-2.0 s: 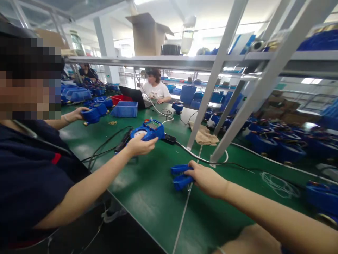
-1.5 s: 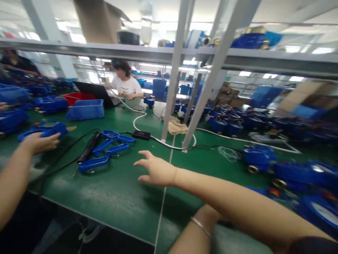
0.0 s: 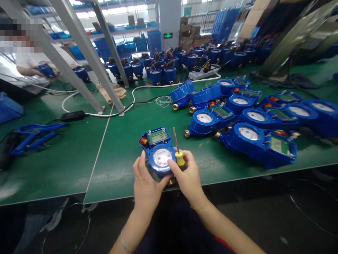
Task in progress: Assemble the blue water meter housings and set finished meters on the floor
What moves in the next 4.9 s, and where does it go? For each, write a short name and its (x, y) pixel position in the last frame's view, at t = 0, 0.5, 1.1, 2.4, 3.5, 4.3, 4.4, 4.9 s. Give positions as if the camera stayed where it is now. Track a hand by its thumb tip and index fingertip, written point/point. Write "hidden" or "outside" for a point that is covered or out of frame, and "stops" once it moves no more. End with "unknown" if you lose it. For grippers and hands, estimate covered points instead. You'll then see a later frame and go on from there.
yellow and black screwdriver: (180, 157) (182, 158) (181, 161) (193, 190) (199, 199) (181, 195) stops
left hand: (168, 172)/(145, 151) (162, 174)/(164, 162) (153, 153)/(147, 151) (158, 160)/(157, 150) (159, 161)/(160, 148) (165, 160)/(164, 145) (164, 160)/(164, 144) (161, 159)/(161, 144)
right hand: (170, 158)/(175, 154) (169, 161)/(173, 153) (168, 161)/(173, 152) (188, 191)/(184, 194) (196, 201)/(192, 189) (181, 196)/(177, 186) stops

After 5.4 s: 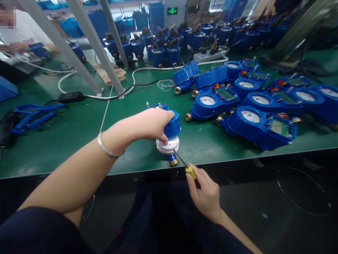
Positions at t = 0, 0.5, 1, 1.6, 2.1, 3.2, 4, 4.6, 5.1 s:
blue water meter: (168, 130) (170, 129) (170, 131) (173, 134) (170, 132) (176, 130) (127, 118) (112, 101) (94, 80)
yellow and black screwdriver: (190, 171) (188, 171) (186, 168) (208, 129) stops
left hand: (166, 141)/(168, 125) (165, 140)/(169, 125) (165, 140)/(169, 125) (172, 136)/(167, 127) (179, 115)/(167, 123) (168, 155)/(177, 143) (143, 138)/(129, 132) unknown
right hand: (189, 176)/(187, 165) (187, 175)/(186, 165) (186, 172)/(185, 162) (181, 148)/(184, 137) (171, 130)/(170, 134) (206, 163)/(208, 149) (141, 130)/(145, 117) (192, 143)/(188, 135) (214, 142)/(208, 136)

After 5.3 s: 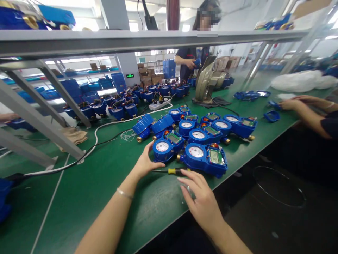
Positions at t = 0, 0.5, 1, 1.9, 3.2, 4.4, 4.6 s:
blue water meter: (167, 147) (148, 152) (112, 210) (112, 211) (108, 216) (115, 212) (115, 212)
yellow and black screwdriver: (172, 171) (172, 171) (172, 171) (172, 171) (170, 170) (152, 243) (162, 251)
left hand: (163, 166)/(152, 143) (154, 167)/(138, 147) (130, 224)/(93, 220) (134, 226)/(98, 224) outside/(109, 239) (106, 230)/(105, 210) (105, 230)/(106, 210)
right hand: (184, 186)/(178, 180) (198, 203)/(192, 197) (125, 216)/(130, 212) (110, 210)/(120, 211) (172, 171)/(174, 171) (151, 250)/(150, 242) (159, 253)/(157, 243)

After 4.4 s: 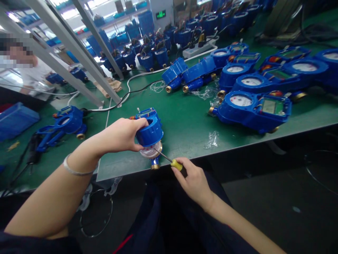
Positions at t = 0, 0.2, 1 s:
yellow and black screwdriver: (176, 164) (184, 169) (183, 159)
right hand: (175, 168)/(174, 163) (182, 169)/(181, 164) (181, 162)/(180, 158)

